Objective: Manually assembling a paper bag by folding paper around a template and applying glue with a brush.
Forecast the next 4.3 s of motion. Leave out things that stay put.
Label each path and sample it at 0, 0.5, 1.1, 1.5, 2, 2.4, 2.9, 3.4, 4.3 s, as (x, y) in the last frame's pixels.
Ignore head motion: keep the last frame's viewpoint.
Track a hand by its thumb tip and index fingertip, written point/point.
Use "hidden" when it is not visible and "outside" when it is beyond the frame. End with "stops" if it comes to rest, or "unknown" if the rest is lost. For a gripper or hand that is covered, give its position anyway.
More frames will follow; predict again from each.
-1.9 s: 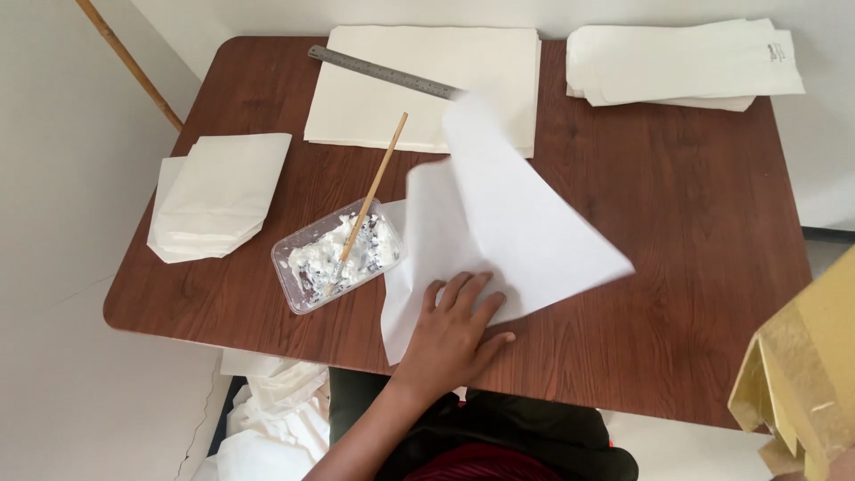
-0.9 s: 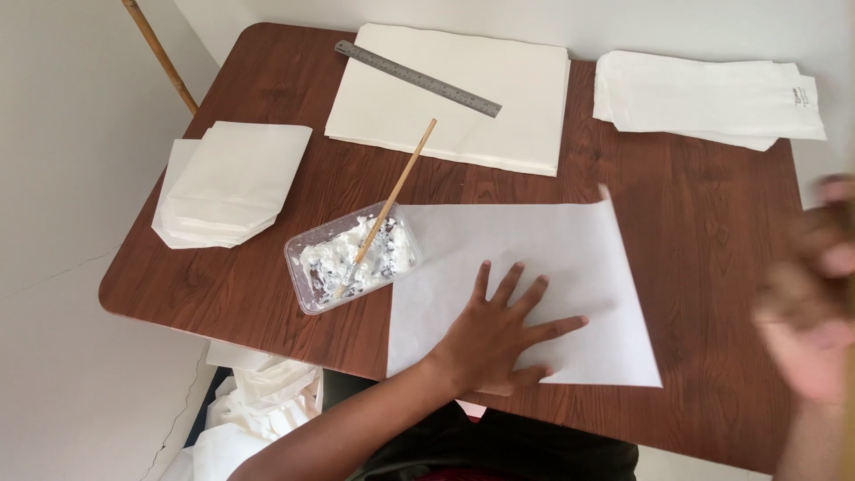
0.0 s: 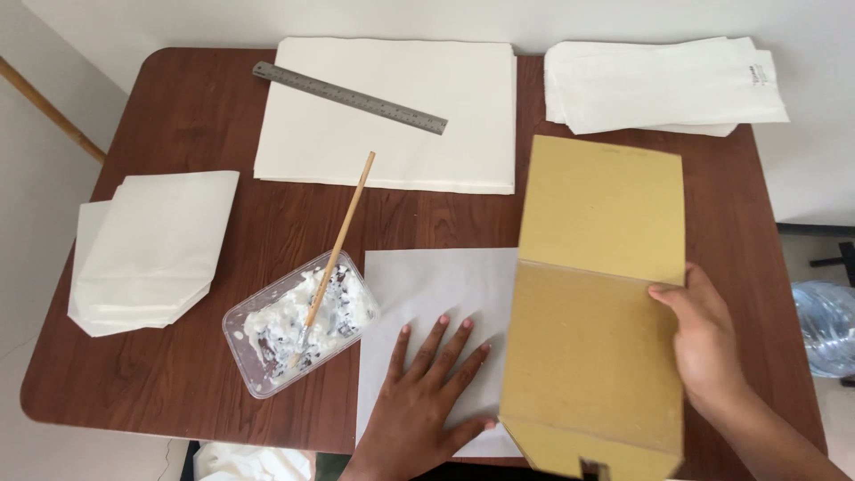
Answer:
white paper sheet: (492, 334) (456, 358) (455, 349) (457, 343) (455, 343) (458, 343) (460, 350) (465, 354) (470, 351)
yellow cardboard template: (597, 297) (542, 279) (531, 262) (531, 256) (533, 259) (536, 261) (547, 240) stops
left hand: (497, 418)/(490, 343) (465, 401)/(449, 335) (463, 403)/(441, 331) (462, 400)/(441, 329) (461, 399)/(442, 329) (462, 398)/(445, 327) (345, 444)/(349, 480) (375, 437)/(388, 474) (435, 466)/(394, 417)
right hand: (658, 290)/(651, 275) (582, 268)/(605, 224) (539, 425)/(530, 339) (543, 415)/(533, 341) (544, 419)/(533, 351) (547, 425)/(535, 352) (560, 442)/(539, 352) stops

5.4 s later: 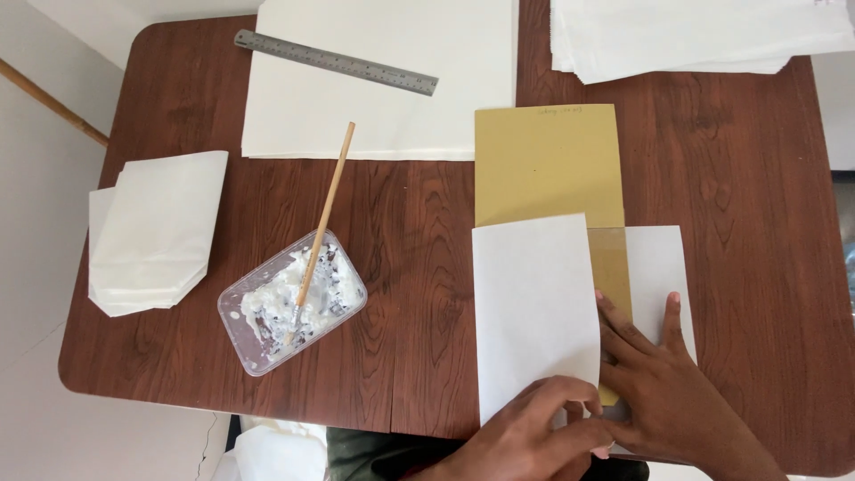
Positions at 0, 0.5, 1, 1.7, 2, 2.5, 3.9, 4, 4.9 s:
white paper sheet: (554, 327) (568, 330) (581, 334) (552, 325) (546, 320) (540, 314) (547, 328) stops
left hand: (587, 454)/(603, 448) (600, 432)/(615, 442) (547, 380)/(566, 326) (505, 363)/(524, 268) (508, 369)/(523, 265) (507, 373)/(524, 264) (537, 311)/(561, 236) (537, 312)/(561, 237) (533, 313)/(552, 234)
right hand: (574, 420)/(574, 373) (631, 382)/(624, 314) (614, 368)/(588, 343) (602, 363)/(579, 299) (588, 354)/(574, 296) (582, 357)/(549, 327) (595, 361)/(554, 324) (590, 368)/(552, 334) outside/(441, 400)

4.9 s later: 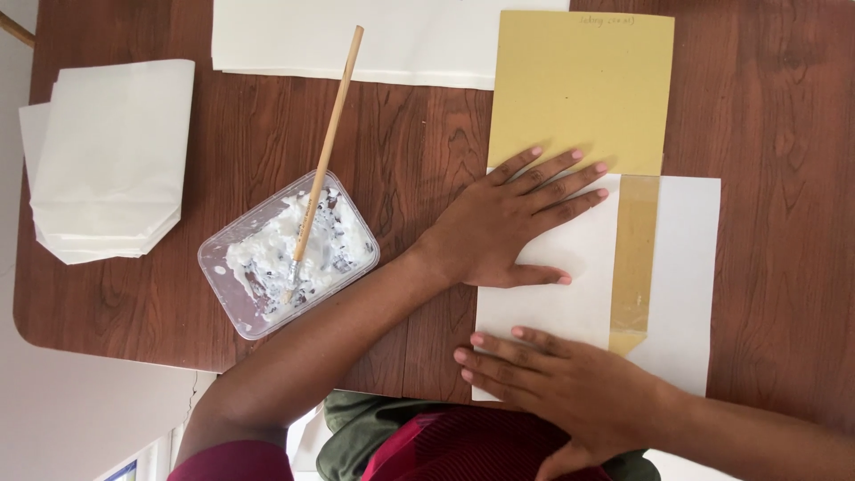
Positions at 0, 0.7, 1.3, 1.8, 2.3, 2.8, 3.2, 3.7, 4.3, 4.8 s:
white paper sheet: (581, 291) (588, 268) (591, 274) (586, 294) (589, 296) (579, 296) (584, 295) stops
left hand: (574, 281)/(608, 190) (572, 279)/(604, 201) (571, 276)/(607, 204) (568, 293)/(606, 206) (569, 297)/(604, 198) (566, 293)/(602, 198) (570, 293)/(602, 198) stops
right hand: outside/(467, 372) (580, 384)/(542, 328) (514, 432)/(489, 338) outside/(453, 384) outside/(455, 452) (496, 466)/(475, 356) outside/(507, 419) (636, 303)/(631, 244) (489, 438)/(472, 344) (510, 474)/(469, 444)

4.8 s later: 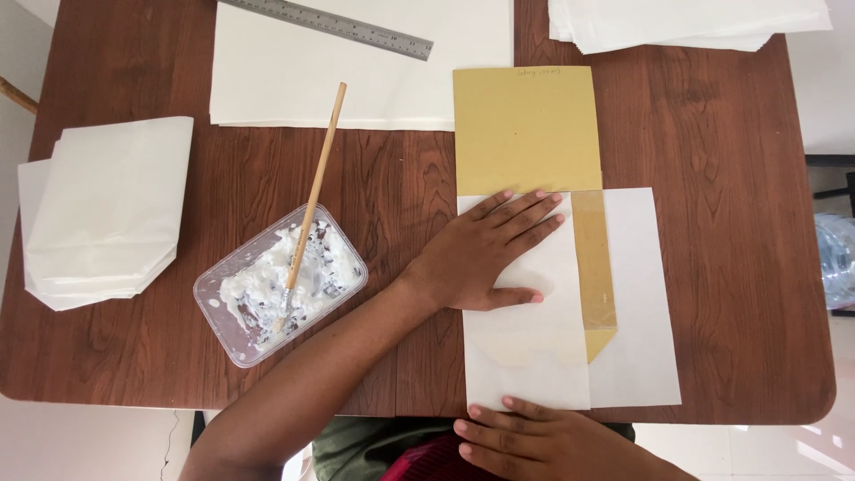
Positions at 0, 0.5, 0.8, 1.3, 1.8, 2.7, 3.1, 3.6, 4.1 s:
white paper sheet: (556, 301) (558, 303) (565, 306) (567, 304) (545, 304) (538, 300) stops
left hand: (543, 296)/(562, 217) (556, 320)/(562, 215) (557, 323)/(565, 214) (561, 323)/(569, 215) (559, 322)/(565, 211) (555, 321)/(571, 229) (556, 318)/(574, 231) (558, 317)/(575, 229) (558, 315)/(561, 205)
right hand: (503, 476)/(462, 450) (636, 356)/(689, 308) (619, 361)/(634, 314) (622, 365)/(723, 308) (605, 393)/(590, 359) (583, 398)/(572, 364) (605, 401)/(609, 386) (610, 407)/(601, 401) (637, 385)/(641, 385)

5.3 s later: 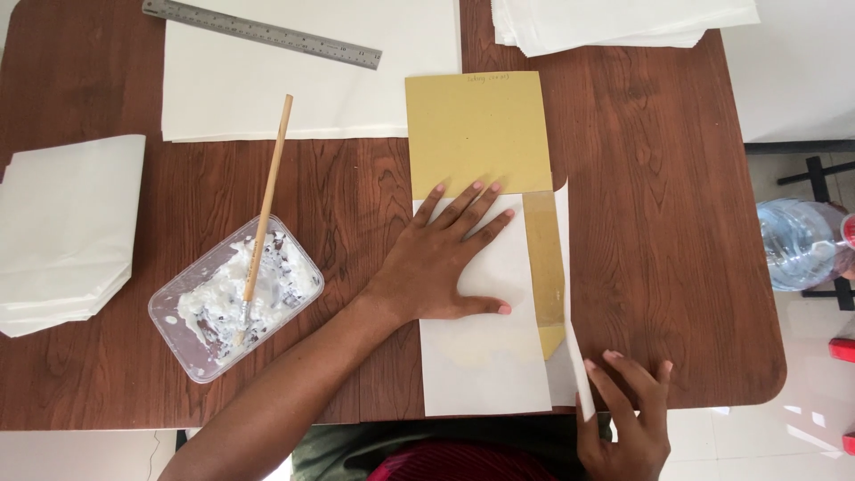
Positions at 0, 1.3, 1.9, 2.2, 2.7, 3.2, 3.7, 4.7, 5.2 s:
white paper sheet: (492, 297) (486, 303) (486, 302) (486, 301) (485, 292) (481, 292) stops
left hand: (511, 312)/(513, 210) (532, 286)/(505, 228) (520, 270)/(516, 199) (520, 280)/(518, 207) (524, 273)/(511, 200) (530, 303)/(527, 219) (526, 289)/(522, 228) (527, 291)/(511, 214) (523, 291)/(513, 210)
right hand: (588, 386)/(592, 367) (572, 417)/(546, 376) (549, 309)/(536, 256) (536, 296)/(525, 244) (530, 422)/(540, 352) (515, 450)/(512, 383) (521, 436)/(506, 393) (552, 330)/(538, 280) (529, 410)/(526, 329)

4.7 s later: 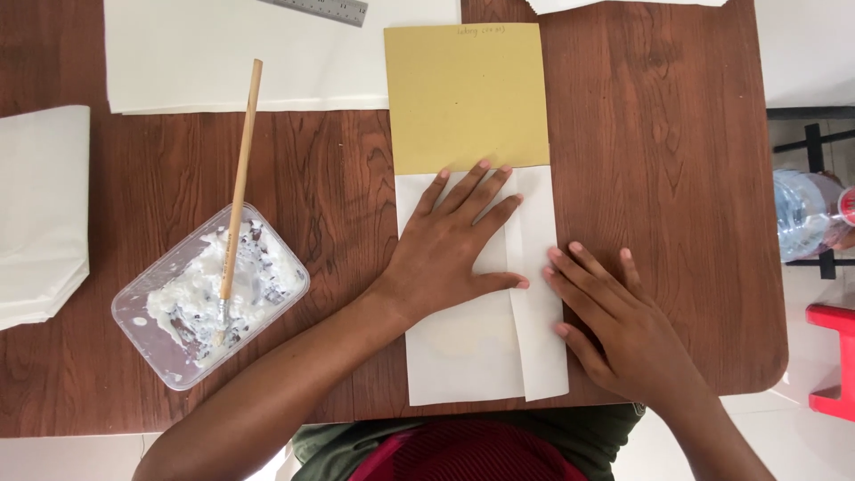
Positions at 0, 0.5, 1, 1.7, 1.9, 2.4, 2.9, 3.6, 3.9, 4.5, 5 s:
left hand: (532, 282)/(517, 197) (529, 282)/(519, 192) (523, 287)/(518, 195) (519, 280)/(520, 172) (519, 279)/(516, 172) (497, 223)/(518, 173) (515, 242)/(518, 173) (521, 258)/(517, 174) (504, 230)/(518, 175) (493, 221)/(517, 174) (493, 222)/(518, 178)
right hand: (558, 324)/(545, 271) (531, 406)/(531, 322) (535, 475)/(518, 398) (503, 276)/(521, 172) (510, 333)/(518, 210) (513, 425)/(503, 275) outside/(478, 353) (556, 480)/(508, 407) (523, 256)/(530, 155) outside/(492, 339) (510, 478)/(477, 419)

